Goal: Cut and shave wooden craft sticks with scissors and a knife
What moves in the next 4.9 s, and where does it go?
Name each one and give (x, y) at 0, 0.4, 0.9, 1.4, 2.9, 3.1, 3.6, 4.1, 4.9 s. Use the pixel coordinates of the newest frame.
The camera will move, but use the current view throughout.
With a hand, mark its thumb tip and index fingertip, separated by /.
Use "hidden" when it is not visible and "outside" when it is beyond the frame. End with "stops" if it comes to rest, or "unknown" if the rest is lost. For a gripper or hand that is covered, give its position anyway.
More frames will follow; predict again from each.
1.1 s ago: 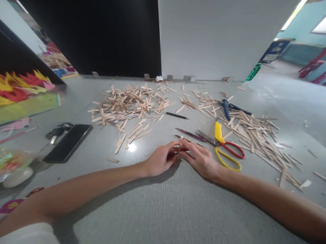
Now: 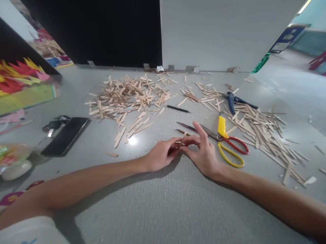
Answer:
wooden craft stick: (182, 139) (183, 140) (183, 140) (179, 139) (179, 140) (180, 140) (183, 142) (187, 145) (189, 149)
left hand: (180, 151)/(187, 142) (179, 151)/(187, 144) (179, 152)/(186, 145) (180, 143)/(181, 146) (182, 149)/(186, 156) (183, 148)/(185, 154) (182, 147)/(181, 148) (181, 145)/(185, 151) (180, 151)/(188, 152)
right hand: (183, 144)/(191, 121) (184, 142)/(191, 120) (184, 142)/(187, 120) (185, 144)/(193, 127) (183, 145)/(180, 140) (183, 144)/(180, 138) (186, 144)/(184, 145) (194, 142)/(193, 145) (198, 150)/(188, 153)

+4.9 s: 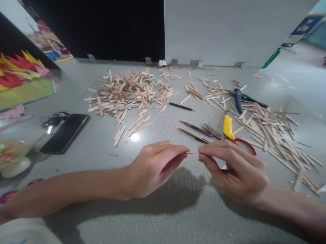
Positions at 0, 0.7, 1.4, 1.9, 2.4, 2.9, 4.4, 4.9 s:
wooden craft stick: (193, 152) (195, 142) (184, 132) (191, 146) (192, 152) (193, 147) (193, 141) (190, 148)
scissors with red and yellow handles: (223, 138) (227, 149) (232, 163) (222, 192) (221, 196) (222, 182) (222, 190) (223, 198)
left hand: (182, 154)/(191, 156) (181, 141)/(185, 144) (179, 142)/(165, 150) (183, 152)/(165, 157) (182, 153)/(165, 160) (185, 146)/(170, 156) (190, 145)/(176, 157) (188, 152)/(165, 160)

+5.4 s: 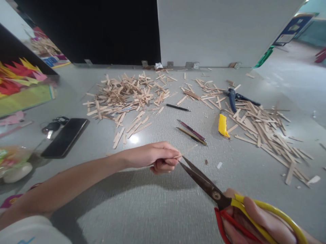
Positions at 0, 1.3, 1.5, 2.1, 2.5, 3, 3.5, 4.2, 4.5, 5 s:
wooden craft stick: (186, 152) (183, 148) (187, 151) (186, 155) (186, 161) (182, 149) (181, 150) stops
scissors with red and yellow handles: (218, 197) (232, 193) (229, 193) (223, 194) (221, 193) (217, 185) (215, 188) (212, 190) (211, 188) (209, 183)
left hand: (184, 155)/(161, 160) (176, 144)/(182, 147) (180, 148)/(184, 152) (185, 154)/(182, 162) (185, 153)/(181, 159) (181, 141)/(180, 146) (181, 139)/(178, 147) (181, 145)/(182, 149) (182, 143)/(185, 144) (184, 143)/(184, 143)
right hand: (233, 191)/outside (266, 198)/(238, 231) unknown

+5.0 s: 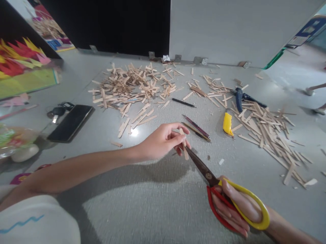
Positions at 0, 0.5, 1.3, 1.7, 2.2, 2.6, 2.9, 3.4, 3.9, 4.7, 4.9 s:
wooden craft stick: (184, 144) (182, 146) (180, 149) (179, 152) (182, 152) (181, 148) (181, 143) (183, 139) (184, 143) (200, 154) (202, 155)
scissors with red and yellow handles: (210, 178) (210, 181) (204, 185) (203, 186) (204, 187) (205, 180) (206, 181) (206, 179) (210, 171) (227, 134) (230, 129)
left hand: (190, 137)/(189, 138) (189, 142)/(192, 140) (186, 147)/(190, 146) (187, 148)/(192, 145) (193, 152)/(185, 160) (193, 141)/(184, 146) (191, 134)/(181, 140) (187, 137)/(179, 138) (188, 134)/(177, 139) (199, 150)/(189, 156) (207, 153)/(181, 169)
right hand: (217, 176)/(224, 214) (217, 179)/(228, 218) (207, 191)/(219, 216) (202, 192)/(218, 218) (205, 190)/(225, 228) (210, 181)/(225, 220) (217, 183)/(217, 220) (215, 183)/(215, 215) (217, 173)/(213, 211) (199, 157)/(212, 168) (206, 150)/(211, 164)

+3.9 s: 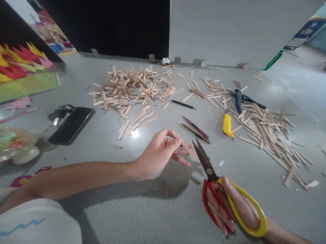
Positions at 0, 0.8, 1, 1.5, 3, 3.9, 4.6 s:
wooden craft stick: (184, 145) (199, 155) (201, 156) (203, 148) (189, 147) (191, 148) (186, 151)
scissors with red and yellow handles: (210, 173) (227, 136) (229, 131) (231, 128) (220, 182) (212, 183) (211, 184)
left hand: (188, 136)/(177, 141) (199, 152)/(189, 158) (206, 154)/(181, 170) (198, 148)/(183, 166) (187, 139)/(177, 154) (187, 141)/(177, 155) (186, 147)/(174, 155)
right hand: (217, 175)/(214, 213) (199, 158)/(212, 169) (206, 151)/(211, 165) (219, 140)/(216, 161) (226, 178)/(242, 226) (216, 198)/(216, 204) (211, 194)/(219, 208)

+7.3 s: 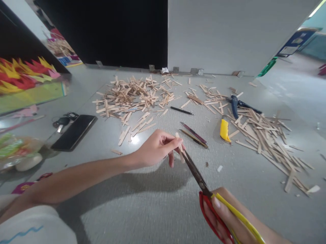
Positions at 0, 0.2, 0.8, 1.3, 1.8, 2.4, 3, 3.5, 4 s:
wooden craft stick: (180, 148) (180, 148) (179, 150) (180, 151) (180, 151) (181, 153) (180, 154) (179, 136) (177, 135)
scissors with red and yellow handles: (204, 189) (203, 188) (205, 189) (206, 187) (203, 185) (210, 182) (209, 188) (231, 143) (227, 143)
left hand: (187, 141)/(181, 157) (187, 143)/(182, 159) (184, 145)/(181, 159) (187, 148)/(180, 160) (190, 147)/(181, 159) (189, 153)/(184, 165) (190, 154)/(173, 163) (181, 138)/(184, 143) (184, 140)/(180, 145)

